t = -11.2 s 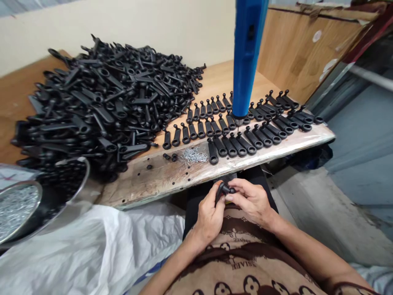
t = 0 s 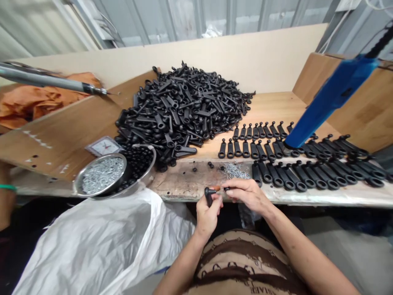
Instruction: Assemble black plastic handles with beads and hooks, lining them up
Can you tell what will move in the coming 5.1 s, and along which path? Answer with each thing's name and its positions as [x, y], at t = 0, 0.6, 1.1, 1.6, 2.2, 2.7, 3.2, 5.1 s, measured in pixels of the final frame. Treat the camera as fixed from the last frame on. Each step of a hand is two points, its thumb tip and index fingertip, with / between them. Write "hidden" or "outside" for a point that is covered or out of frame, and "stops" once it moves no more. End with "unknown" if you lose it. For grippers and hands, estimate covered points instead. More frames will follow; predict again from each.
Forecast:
black plastic handle: [209, 197] [237, 203] [239, 205] [240, 208] [228, 205] [230, 203] [245, 206] hidden
small black bead: [226, 189] [250, 199] [252, 205] [254, 205] [254, 205] [257, 205] [261, 204] hidden
left hand: [220, 197]/[220, 199] [240, 204]/[244, 200] [242, 205]/[243, 201] [242, 207]/[244, 201] [244, 205]/[243, 200] [249, 214]/[242, 198] [249, 211]/[252, 201] unknown
right hand: [229, 192]/[221, 188] [252, 201]/[245, 196] [255, 207]/[246, 200] [260, 204]/[252, 200] [254, 211]/[248, 205] [250, 224]/[238, 214] [265, 207]/[259, 200] unknown

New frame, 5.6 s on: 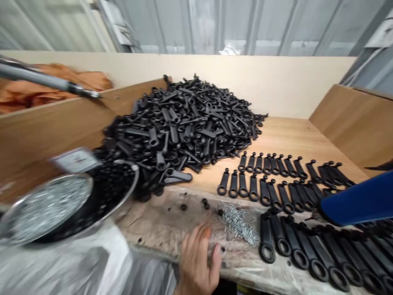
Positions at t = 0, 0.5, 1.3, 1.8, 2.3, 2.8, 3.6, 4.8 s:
black plastic handle: hidden hidden [159, 173] outside outside outside outside [287, 285]
small black bead: [220, 212] [220, 212] [257, 264] outside hidden hidden outside hidden
left hand: [204, 256]/[202, 239] [173, 188]/[182, 178] [168, 176]/[171, 171] outside outside outside outside outside

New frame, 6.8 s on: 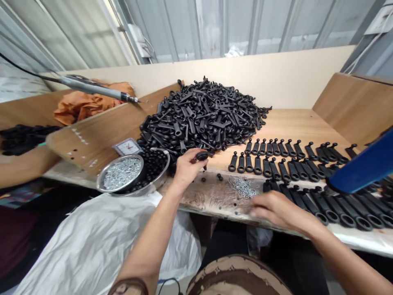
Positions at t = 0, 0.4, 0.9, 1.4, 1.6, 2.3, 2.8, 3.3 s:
black plastic handle: [200, 157] [182, 203] [201, 209] [241, 219] [253, 226] [256, 229] [265, 235] [292, 226]
small black bead: [221, 179] [226, 182] [234, 188] [271, 222] [276, 229] [264, 223] hidden hidden
left hand: [205, 161]/[206, 155] [187, 207]/[186, 196] [206, 216]/[203, 200] [244, 225]/[243, 212] [254, 229]/[253, 218] [258, 233]/[262, 228] [260, 236]/[265, 228] [285, 211]/[283, 202]
right hand: [245, 206]/[250, 209] [219, 179]/[223, 178] [234, 193]/[230, 189] [275, 224]/[267, 217] [281, 226]/[272, 224] [269, 227]/[263, 218] [272, 237]/[268, 228] [295, 248]/[293, 227]

